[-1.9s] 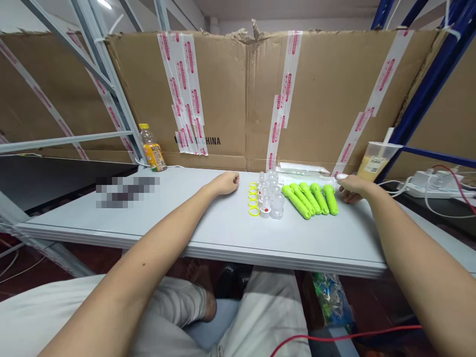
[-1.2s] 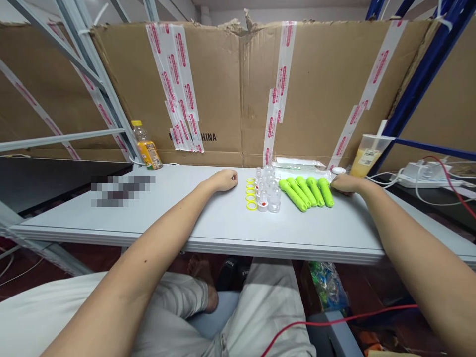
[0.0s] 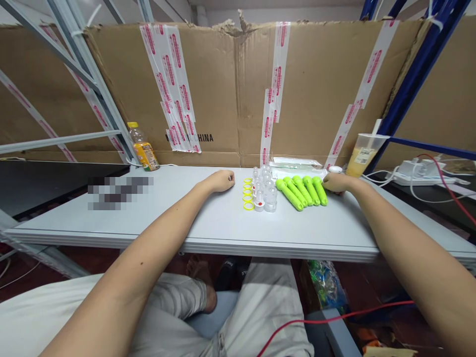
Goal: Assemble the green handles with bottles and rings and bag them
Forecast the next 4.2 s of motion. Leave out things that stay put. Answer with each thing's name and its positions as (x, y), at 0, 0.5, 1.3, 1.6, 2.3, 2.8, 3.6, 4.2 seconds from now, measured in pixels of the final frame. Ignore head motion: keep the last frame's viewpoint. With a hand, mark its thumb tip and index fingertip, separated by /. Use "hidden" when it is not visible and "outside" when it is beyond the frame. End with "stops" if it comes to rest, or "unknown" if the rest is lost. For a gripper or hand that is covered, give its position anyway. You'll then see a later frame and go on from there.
green plastic handle: (320, 190) (320, 190) (324, 192) (332, 172) (275, 161) (274, 170) (274, 170) (276, 160)
yellow ring: (248, 207) (248, 207) (248, 207) (248, 207) (247, 149) (258, 159) (261, 161) (266, 149)
left hand: (232, 185)/(233, 184) (232, 184)/(233, 184) (243, 206)/(244, 204) (244, 214)/(246, 209) (251, 154)/(244, 155) (263, 162)/(254, 162) (264, 162)/(255, 165) (260, 157)/(259, 159)
right hand: (321, 188)/(325, 191) (321, 188)/(325, 191) (314, 187)/(318, 186) (324, 164)/(326, 162) (271, 166)/(262, 147) (272, 175)/(263, 151) (270, 174)/(259, 159) (267, 160)/(263, 152)

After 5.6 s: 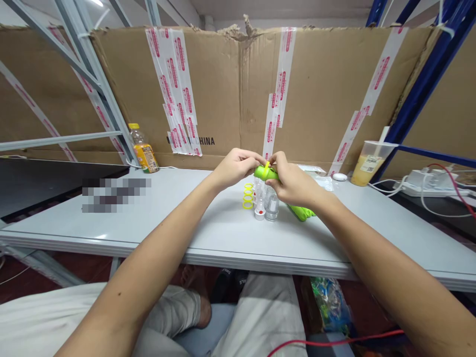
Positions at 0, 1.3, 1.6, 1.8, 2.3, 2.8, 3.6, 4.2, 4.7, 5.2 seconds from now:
green plastic handle: (271, 176) (285, 177) (280, 177) (283, 176) (287, 182) (287, 182) (302, 169) (293, 175) (285, 177) (287, 176)
yellow ring: (266, 168) (277, 160) (273, 162) (275, 161) (278, 166) (278, 167) (296, 153) (285, 160) (276, 173) (278, 172)
white insert with red dot: (260, 209) (260, 209) (260, 209) (260, 209) (260, 209) (260, 209) (260, 209) (258, 210) (260, 159) (265, 165)
left hand: (258, 166)/(267, 169) (270, 159)/(267, 152) (273, 165)/(272, 157) (275, 166)/(274, 151) (279, 171)/(277, 163) (275, 168)/(278, 160) (261, 199)/(258, 197) (257, 208)/(259, 204) (256, 156)/(250, 154) (264, 164)/(259, 160)
right hand: (270, 182)/(269, 168) (279, 163)/(280, 159) (276, 163)/(275, 165) (280, 156)/(276, 167) (290, 151)/(275, 173) (290, 150)/(276, 173) (295, 147)/(295, 157) (281, 159)/(286, 169) (274, 179)/(277, 179) (273, 180)/(276, 177)

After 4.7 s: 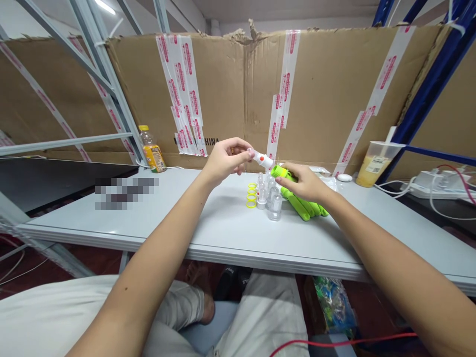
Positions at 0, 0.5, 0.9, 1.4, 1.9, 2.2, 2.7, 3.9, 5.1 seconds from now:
green plastic handle: (287, 177) (289, 176) (290, 173) (299, 167) (297, 168) (297, 170) (288, 177) (286, 180) (283, 181)
yellow ring: (278, 173) (280, 172) (282, 169) (293, 161) (291, 162) (290, 164) (280, 172) (278, 177) (275, 178)
white insert with red dot: (262, 159) (267, 165) (270, 162) (282, 153) (279, 155) (278, 157) (269, 166) (267, 172) (265, 174)
clear plastic bottle: (274, 207) (274, 207) (274, 207) (274, 207) (275, 191) (248, 148) (263, 162) (261, 170) (257, 172)
left hand: (258, 156)/(253, 154) (266, 164)/(262, 160) (266, 167)/(261, 149) (275, 204)/(276, 194) (273, 188)/(270, 182) (245, 141)/(235, 144) (268, 163)/(261, 161) (267, 164)/(252, 174) (269, 173)/(260, 177)
right hand: (276, 179)/(279, 178) (275, 179)/(278, 177) (278, 174)/(280, 174) (286, 166)/(292, 167) (284, 168)/(290, 169) (283, 170)/(288, 171) (273, 181)/(273, 171) (272, 185)/(268, 172) (271, 188)/(265, 172)

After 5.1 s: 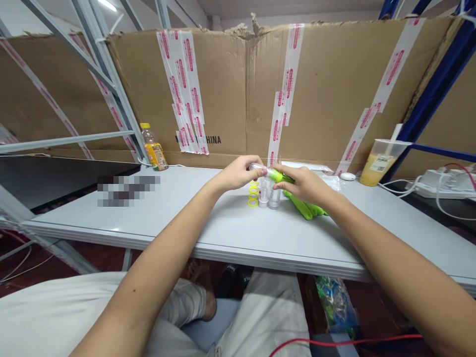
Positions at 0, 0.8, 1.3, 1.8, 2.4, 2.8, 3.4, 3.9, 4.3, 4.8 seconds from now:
green plastic handle: (286, 179) (288, 178) (286, 176) (286, 177) (286, 177) (284, 180) (292, 175) (288, 176) (291, 173) (277, 148)
yellow ring: (278, 177) (280, 176) (279, 173) (277, 176) (278, 175) (276, 178) (284, 173) (280, 174) (280, 172) (261, 152)
white insert with red dot: (268, 173) (268, 171) (267, 169) (265, 174) (267, 173) (263, 175) hidden hidden hidden (250, 155)
clear plastic bottle: (260, 170) (262, 169) (261, 167) (259, 173) (261, 172) (259, 175) (270, 172) (267, 175) (267, 172) (246, 156)
left hand: (273, 171)/(263, 175) (273, 175)/(267, 173) (273, 168)/(266, 168) (273, 178)/(268, 179) (276, 177)/(271, 178) (275, 186)/(273, 183) (276, 181)/(278, 171) (276, 182)/(274, 173) (275, 179)/(274, 168) (253, 162)/(253, 150)
right hand: (274, 187)/(268, 170) (274, 185)/(274, 181) (273, 184)/(271, 171) (276, 185)/(271, 168) (276, 181)/(273, 166) (276, 185)/(272, 170) (280, 187)/(289, 183) (279, 182)/(277, 169) (284, 180)/(282, 166) (332, 185)/(320, 173)

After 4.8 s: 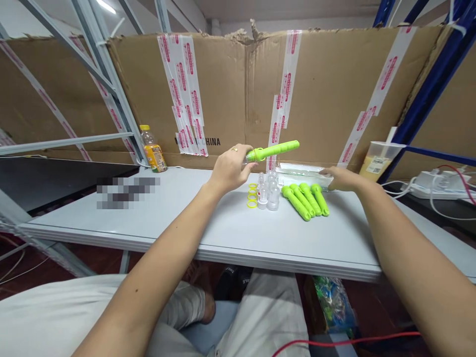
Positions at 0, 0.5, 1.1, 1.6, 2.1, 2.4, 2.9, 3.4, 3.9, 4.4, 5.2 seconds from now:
green plastic handle: (276, 150) (280, 153) (276, 153) (261, 155) (264, 154) (270, 158) (279, 160) (282, 164) (286, 166) (288, 166) (291, 169)
yellow ring: (260, 154) (264, 157) (262, 157) (248, 155) (250, 153) (256, 156) (264, 158) (268, 162) (273, 162) (275, 162) (279, 165)
white insert with red dot: (249, 157) hidden hidden hidden hidden hidden hidden (255, 160) (261, 159) (262, 159) (266, 162)
clear plastic bottle: (246, 158) (250, 160) (248, 160) (247, 159) (246, 158) (245, 157) (249, 158) (252, 160) (258, 159) (258, 159) (262, 161)
clear plastic bag with green print: (306, 178) (305, 178) (306, 176) (304, 158) (305, 163) (301, 167) (291, 168) (290, 172) (291, 173) stops
left hand: (253, 164)/(253, 152) (255, 167)/(256, 155) (254, 166)/(254, 155) (240, 162)/(245, 152) (241, 158)/(246, 150) (247, 162)/(253, 151) (253, 165)/(254, 154) (260, 169)/(258, 157) (262, 166)/(268, 154) (262, 165)/(265, 155) (269, 170)/(271, 160)
right hand: (330, 187)/(318, 174) (322, 190)/(315, 178) (325, 173)/(321, 170) (323, 162)/(319, 156) (319, 163)/(314, 159) (315, 163)/(308, 160) (308, 164)/(301, 161) (297, 170)/(291, 167) (291, 173)/(287, 167) stops

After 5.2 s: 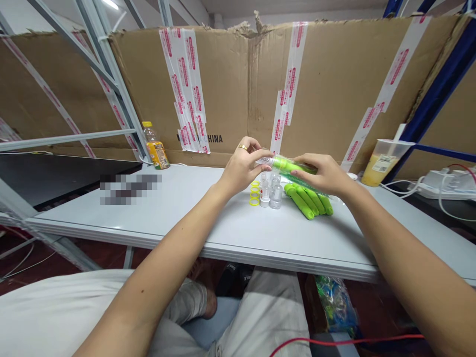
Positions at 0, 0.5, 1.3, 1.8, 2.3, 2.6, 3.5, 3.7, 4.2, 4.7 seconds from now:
green plastic handle: (294, 167) (298, 165) (297, 173) (301, 191) (305, 203) (306, 206) (282, 200) (270, 201) (279, 220) (281, 220)
yellow ring: (282, 163) (286, 159) (284, 168) (288, 176) (289, 187) (285, 186) (273, 182) (264, 182) (276, 195) (279, 195)
white insert with red dot: (269, 160) (271, 156) (270, 161) (276, 167) (277, 175) (277, 179) (269, 169) (260, 170) (274, 180) (278, 179)
clear plastic bottle: (265, 159) (266, 155) (267, 160) (271, 164) (273, 171) (273, 175) (267, 162) (260, 164) (273, 175) (277, 174)
clear plastic bag with green print: (295, 175) (295, 171) (294, 177) (296, 189) (298, 197) (298, 202) (276, 192) (267, 194) (276, 215) (279, 214)
left hand: (272, 168)/(274, 157) (262, 146)/(264, 144) (263, 152)/(271, 155) (267, 156)/(272, 157) (271, 165)/(274, 160) (269, 167)/(273, 164) (264, 143)/(266, 149) (268, 148)/(264, 148) (282, 168)/(279, 162) (278, 161)/(274, 164)
right hand: (292, 172)/(288, 167) (294, 169)/(293, 165) (288, 173)/(284, 166) (284, 179)/(282, 175) (277, 182)/(279, 183) (275, 184)/(276, 183) (266, 164)/(275, 166) (257, 163)/(268, 166) (277, 161)/(282, 165) (284, 162)/(287, 165)

